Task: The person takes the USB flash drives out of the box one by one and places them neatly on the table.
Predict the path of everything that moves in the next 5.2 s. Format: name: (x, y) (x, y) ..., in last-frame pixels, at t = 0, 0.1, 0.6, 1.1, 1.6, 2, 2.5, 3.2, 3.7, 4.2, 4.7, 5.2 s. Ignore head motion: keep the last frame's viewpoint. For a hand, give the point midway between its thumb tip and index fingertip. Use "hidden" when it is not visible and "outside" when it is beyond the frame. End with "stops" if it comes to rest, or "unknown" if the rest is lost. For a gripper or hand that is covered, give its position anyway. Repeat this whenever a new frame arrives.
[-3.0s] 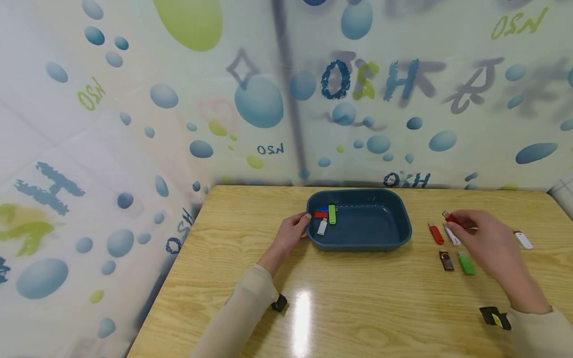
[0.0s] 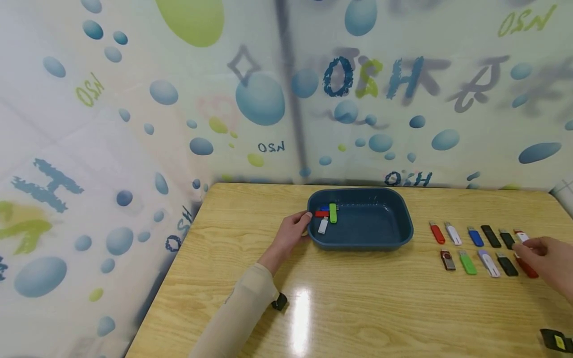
white USB flash drive: (323, 226) (323, 226) (323, 226) (323, 226) (323, 226) (321, 229) hidden hidden hidden (329, 221) (347, 216) (367, 219)
right hand: (517, 242) (511, 236) (432, 213) (358, 218) (326, 222) (319, 224) (313, 222) (315, 222) (319, 222) (328, 223) (342, 212) (362, 214)

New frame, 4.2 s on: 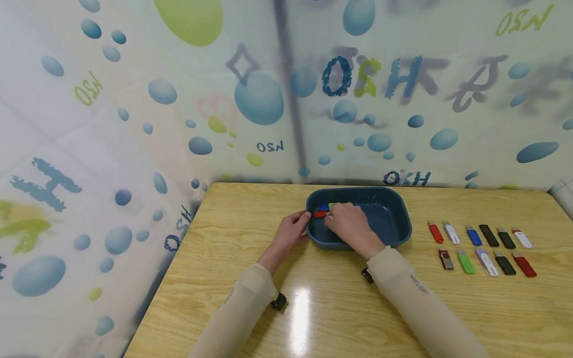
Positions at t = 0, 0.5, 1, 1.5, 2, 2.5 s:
white USB flash drive: (328, 221) (345, 216) (366, 219) (396, 219) (433, 221) (477, 225)
right hand: (327, 222) (340, 211) (361, 213) (390, 213) (427, 216) (472, 224)

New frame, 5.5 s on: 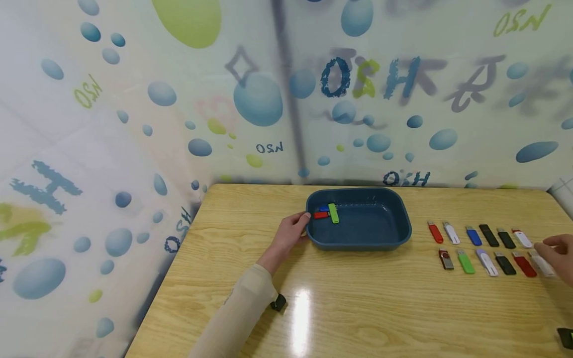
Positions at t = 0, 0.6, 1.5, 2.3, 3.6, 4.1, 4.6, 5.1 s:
green USB flash drive: (334, 213) (334, 213) (334, 213) (334, 213) (331, 208) (334, 207) (346, 206) (360, 205)
right hand: (540, 238) (474, 223) (374, 214) (336, 208) (328, 211) (332, 210) (342, 206) (355, 206)

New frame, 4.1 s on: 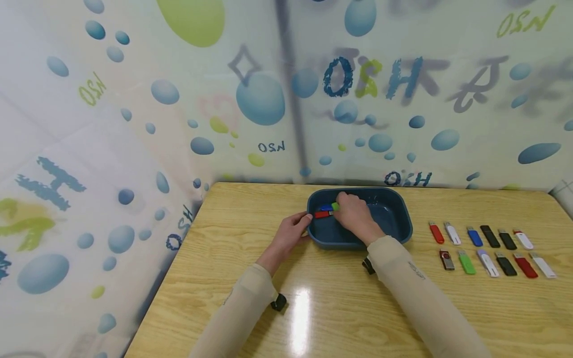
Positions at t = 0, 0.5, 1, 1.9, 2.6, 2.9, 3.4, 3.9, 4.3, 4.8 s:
green USB flash drive: (336, 207) (348, 206) (362, 204) (403, 219) (438, 240) (444, 250) (451, 266) (454, 278) (456, 286) (455, 287)
right hand: (333, 210) (343, 205) (356, 205) (397, 221) (434, 243) (441, 251) (448, 266) (449, 277) (448, 284) (448, 286)

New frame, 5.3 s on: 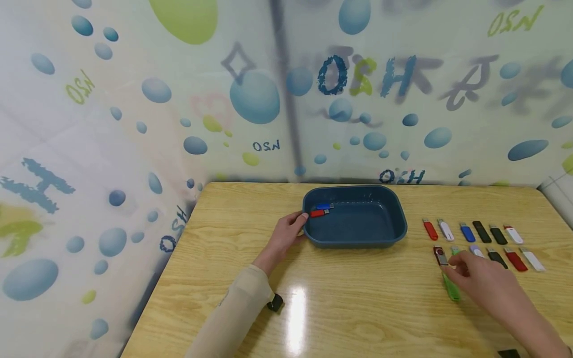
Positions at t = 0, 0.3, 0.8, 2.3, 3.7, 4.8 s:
bright red USB flash drive: (319, 213) (319, 213) (319, 213) (313, 213) hidden (336, 216)
right hand: (441, 267) (411, 253) (356, 234) (312, 217) (320, 216) (328, 219)

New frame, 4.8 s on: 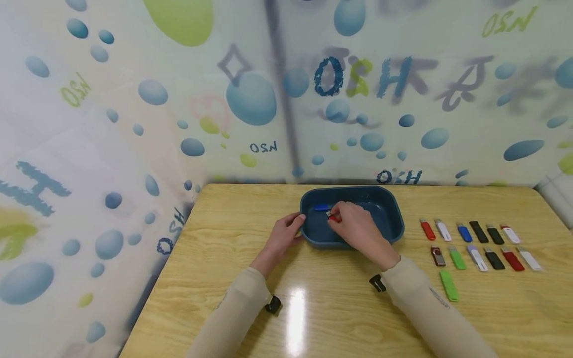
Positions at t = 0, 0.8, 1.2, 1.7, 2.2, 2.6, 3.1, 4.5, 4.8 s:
bright red USB flash drive: (333, 217) (364, 224) (391, 231) (412, 235) (437, 244) (455, 253) (462, 270) hidden hidden
right hand: (326, 220) (356, 227) (383, 234) (402, 238) (429, 246) (448, 254) (457, 265) unknown

